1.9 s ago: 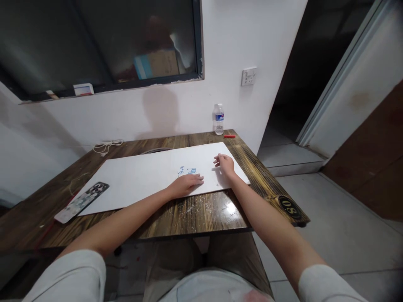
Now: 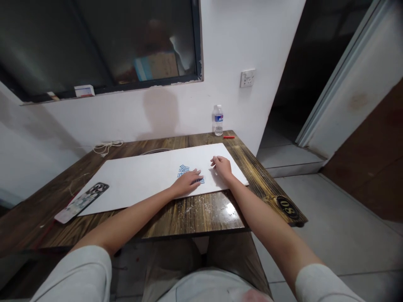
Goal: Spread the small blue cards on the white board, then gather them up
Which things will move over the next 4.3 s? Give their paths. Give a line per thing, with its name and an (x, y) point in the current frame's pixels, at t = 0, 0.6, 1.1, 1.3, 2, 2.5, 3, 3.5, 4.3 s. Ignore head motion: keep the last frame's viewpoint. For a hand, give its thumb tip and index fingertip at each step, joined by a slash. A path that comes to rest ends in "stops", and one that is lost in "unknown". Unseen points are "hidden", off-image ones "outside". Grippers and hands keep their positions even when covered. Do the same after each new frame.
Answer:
pile of small blue cards: (188, 174) (186, 172) (198, 166) (196, 169) (190, 165) (194, 175) (191, 170) (196, 171) (196, 184)
left hand: (200, 183)/(203, 178) (191, 177)/(184, 168) (206, 180)/(206, 171) (198, 181)/(201, 179) (201, 170)/(197, 161) (189, 190)/(194, 188) (200, 180)/(195, 167) (193, 180)/(195, 179) (200, 187)/(203, 183)
right hand: (214, 157)/(211, 162) (213, 158)/(210, 164) (212, 158)/(209, 163) (212, 159)/(209, 164) (206, 167)/(200, 167) (217, 159)/(211, 160) (215, 161)/(209, 162) stops

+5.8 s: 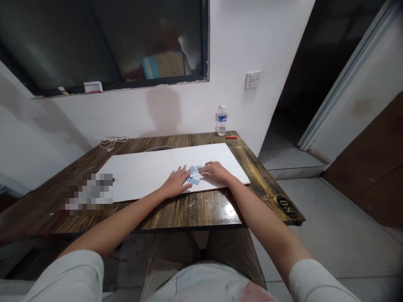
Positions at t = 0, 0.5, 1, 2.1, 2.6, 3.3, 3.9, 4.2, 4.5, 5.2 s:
left hand: (193, 186)/(193, 172) (192, 183)/(193, 172) (192, 178)/(193, 167) (187, 200)/(194, 185) (196, 201)/(199, 186) (196, 181)/(198, 177) (194, 180)/(197, 179) (185, 172)/(181, 166) (188, 175)/(187, 167) (192, 182)/(196, 175)
right hand: (202, 174)/(198, 173) (200, 177)/(197, 168) (198, 184)/(191, 175) (199, 180)/(193, 172) (200, 178)/(195, 173) (199, 174)/(198, 176) (198, 175)/(196, 174) (198, 172)/(199, 175) stops

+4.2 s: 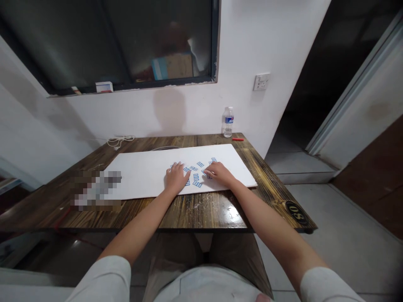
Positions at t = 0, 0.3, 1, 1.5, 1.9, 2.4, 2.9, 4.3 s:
left hand: (191, 171)/(187, 165) (194, 175)/(193, 167) (198, 182)/(201, 175) (197, 183)/(201, 179) (197, 181)/(200, 177) (197, 181)/(200, 176) (199, 181)/(200, 171) (200, 183)/(202, 174)

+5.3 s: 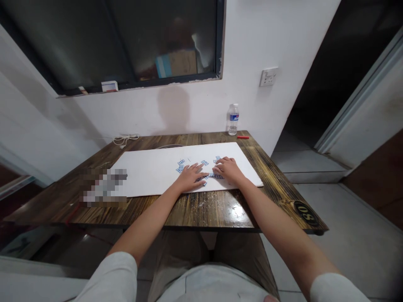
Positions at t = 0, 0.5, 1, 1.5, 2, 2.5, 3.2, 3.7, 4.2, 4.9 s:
left hand: (205, 182)/(208, 175) (193, 169)/(190, 163) (192, 171)/(191, 166) (195, 173)/(194, 165) (194, 170)/(187, 161) (192, 169)/(186, 163) (197, 164)/(195, 157) (200, 170)/(203, 163) (201, 171)/(203, 163) (196, 174)/(198, 173)
right hand: (213, 168)/(214, 170) (218, 166)/(217, 168) (221, 167)/(218, 169) (217, 169)/(213, 171) (219, 167)/(218, 162) (214, 171)/(211, 167) (213, 171)/(211, 167) (213, 171)/(211, 167) (215, 169)/(215, 165) (221, 166)/(219, 163)

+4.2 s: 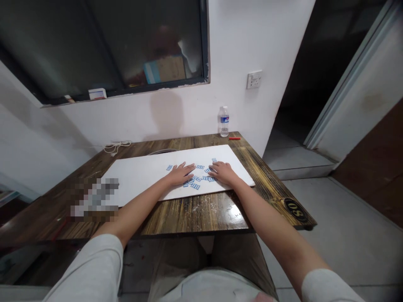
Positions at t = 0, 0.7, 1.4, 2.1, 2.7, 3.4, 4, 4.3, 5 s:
pile of small blue cards: (198, 178) (198, 180) (179, 189) stops
small blue striped card: hidden hidden hidden hidden hidden (213, 180) (197, 178) (193, 179) (192, 178)
left hand: (194, 175)/(197, 167) (189, 179)/(191, 178) (175, 176)/(178, 174) (177, 177)/(181, 173) (186, 180)/(190, 177) (190, 184)/(195, 181) (194, 183)/(195, 178) (193, 181)/(193, 180) (190, 179)/(191, 179)
right hand: (208, 173)/(209, 169) (214, 169)/(212, 166) (215, 167)/(213, 167) (214, 178)/(214, 176) (213, 182)/(213, 180) (214, 183)/(213, 179) (197, 178)/(200, 178) (194, 182)/(197, 181) (208, 165)/(209, 166)

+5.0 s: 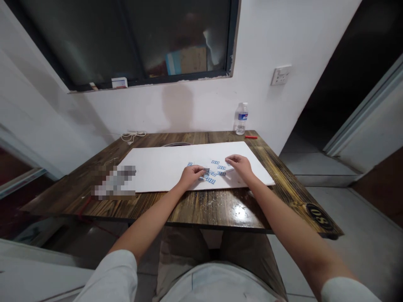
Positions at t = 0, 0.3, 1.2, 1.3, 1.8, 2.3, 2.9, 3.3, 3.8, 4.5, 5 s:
small blue striped card: (207, 171) (204, 169) (205, 168) (205, 168) (207, 169) (207, 174) (201, 164) (202, 165) (204, 168) stops
small blue striped card: hidden hidden (224, 166) (223, 164) (211, 169) (208, 174) hidden hidden hidden hidden hidden
small blue striped card: (212, 181) (212, 181) (212, 181) (212, 181) (212, 181) (212, 181) (213, 183) (211, 183) (211, 172) (208, 171) hidden
left hand: (205, 171)/(205, 171) (203, 169)/(203, 169) (204, 170)/(202, 169) (204, 169)/(202, 170) (207, 171)/(204, 173) (210, 177)/(207, 178) (200, 164)/(198, 166) (202, 166)/(199, 168) (205, 170)/(201, 172) stops
right hand: (225, 159)/(225, 160) (229, 169)/(228, 165) (225, 164)/(227, 169) (223, 164)/(224, 168) (211, 170)/(214, 174) (209, 175)/(214, 179) (216, 194)/(213, 186) (213, 189)/(214, 189) (212, 174)/(213, 178) (211, 175)/(208, 175) (211, 176)/(203, 174)

